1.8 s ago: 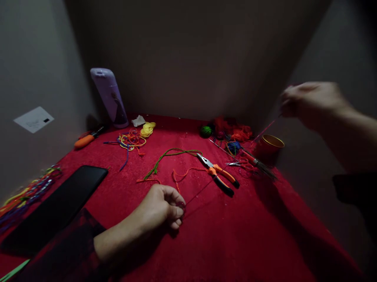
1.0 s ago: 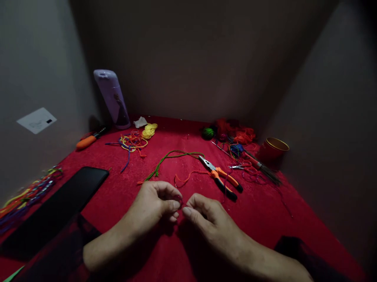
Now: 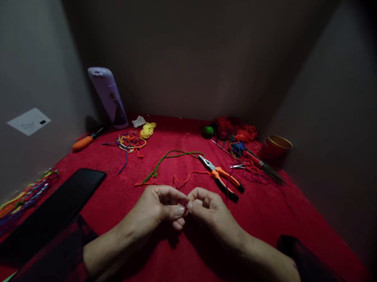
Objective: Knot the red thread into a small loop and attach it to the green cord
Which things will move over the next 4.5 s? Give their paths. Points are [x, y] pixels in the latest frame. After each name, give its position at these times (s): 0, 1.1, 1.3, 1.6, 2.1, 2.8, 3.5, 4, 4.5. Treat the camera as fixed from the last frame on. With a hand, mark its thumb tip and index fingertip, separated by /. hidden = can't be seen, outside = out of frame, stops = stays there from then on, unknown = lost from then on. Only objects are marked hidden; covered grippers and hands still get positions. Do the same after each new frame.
dark red thread with small loop: [186, 206] [176, 204] [178, 204] [172, 199] [179, 206] [172, 203] [186, 213] [205, 194] [190, 220]
left hand: [188, 210]/[187, 202] [187, 212]/[179, 204] [183, 217]/[180, 205] [175, 217]/[177, 208] [183, 214]/[179, 205] [173, 224]/[177, 210] [182, 218]/[179, 209] [180, 214]/[179, 208] [180, 215]/[180, 208]
right hand: [184, 202]/[190, 207] [183, 211]/[182, 210] [182, 219]/[183, 219] [180, 212]/[175, 208] [186, 202]/[186, 206] [177, 213]/[178, 214] [195, 231]/[208, 227] unknown

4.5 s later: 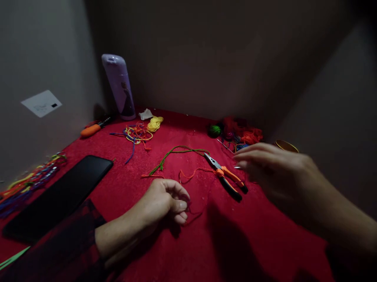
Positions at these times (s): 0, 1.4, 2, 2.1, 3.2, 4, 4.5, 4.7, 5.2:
dark red thread with small loop: [197, 213] [194, 202] [194, 202] [195, 200] [197, 199] [196, 194] [195, 195] [197, 197] [194, 195]
left hand: [188, 207]/[188, 201] [198, 207]/[196, 199] [198, 205]/[194, 198] [198, 205]/[193, 197] [199, 201]/[194, 193] [199, 198]/[200, 193] [203, 200]/[197, 192] [201, 198]/[194, 191] [198, 198]/[192, 189]
right hand: [241, 169]/[236, 170] [196, 200]/[201, 207] [196, 201]/[203, 204] [197, 198]/[201, 203] [197, 203]/[203, 205] [196, 194]/[197, 200] [198, 195]/[196, 199] [200, 193]/[202, 201] [198, 196]/[198, 197]

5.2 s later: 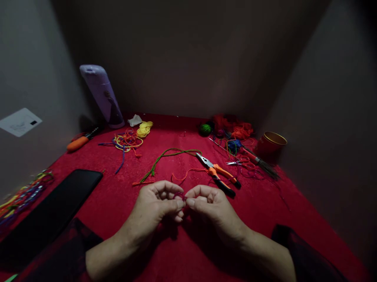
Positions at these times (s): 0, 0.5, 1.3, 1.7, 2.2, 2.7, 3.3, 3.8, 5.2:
left hand: [187, 202]/[182, 193] [187, 206]/[184, 195] [188, 200]/[182, 194] [191, 198]/[184, 195] [189, 197]/[183, 193] [190, 199]/[182, 193] [194, 206]/[185, 195] [185, 200]/[179, 189] [188, 202]/[182, 197]

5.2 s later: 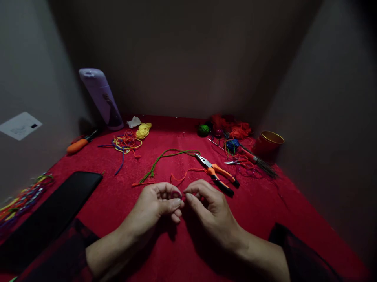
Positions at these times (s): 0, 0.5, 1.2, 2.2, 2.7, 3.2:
dark red thread with small loop: [178, 196] [175, 197] [173, 199] [177, 201] [173, 201] [184, 196]
left hand: [186, 201]/[181, 197] [181, 212]/[181, 202] [177, 212]/[176, 204] [183, 210]/[177, 205] [175, 218]/[177, 208] [177, 201]/[173, 197]
right hand: [190, 195]/[184, 197] [180, 208]/[180, 207] [185, 204]/[183, 204] [187, 199]/[183, 200] [179, 212]/[181, 213] [221, 246]/[228, 254]

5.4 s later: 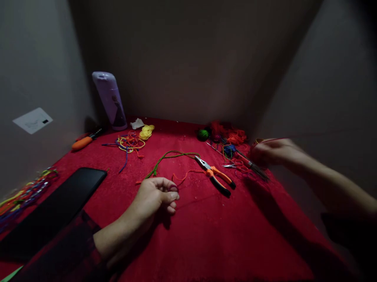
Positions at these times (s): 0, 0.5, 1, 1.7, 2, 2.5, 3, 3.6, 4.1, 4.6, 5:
dark red thread with small loop: [203, 180] [177, 196] [178, 193] [180, 194] [179, 195] [179, 194] stops
left hand: [179, 195]/[175, 191] [182, 200]/[177, 195] [182, 198]/[177, 193] [185, 199]/[182, 194] [185, 199]/[182, 196] [187, 201]/[181, 198] [187, 204]/[183, 200] [183, 207]/[182, 201] [180, 211]/[181, 205] [184, 206]/[182, 201] [181, 209]/[182, 204]
right hand: [256, 138]/[264, 156] [172, 215]/[174, 190] [187, 193]/[187, 202] [182, 197]/[187, 201] [180, 197]/[185, 200] [191, 191]/[184, 185] [185, 201]/[177, 197] [185, 204]/[176, 199] [182, 205]/[183, 208] [186, 193]/[185, 198] [188, 202]/[178, 199]

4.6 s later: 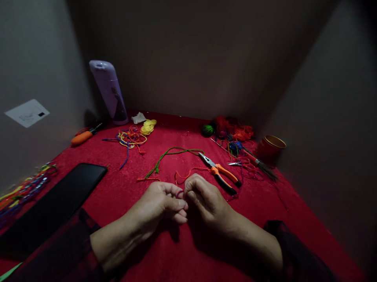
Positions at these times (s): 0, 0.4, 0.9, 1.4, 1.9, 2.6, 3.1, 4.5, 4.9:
left hand: [188, 206]/[185, 201] [184, 209]/[186, 204] [185, 199]/[181, 193] [180, 196]/[179, 189] [182, 198]/[180, 191] [185, 198]/[182, 193] [190, 200]/[188, 197] [190, 198]/[187, 196] [189, 202]/[189, 198]
right hand: [190, 192]/[189, 198] [192, 202]/[182, 199] [200, 213]/[211, 215] [267, 155]/[274, 163] [193, 194]/[186, 178] [188, 194]/[193, 199] [187, 197]/[190, 202] [194, 196]/[182, 192] [192, 192]/[188, 197]

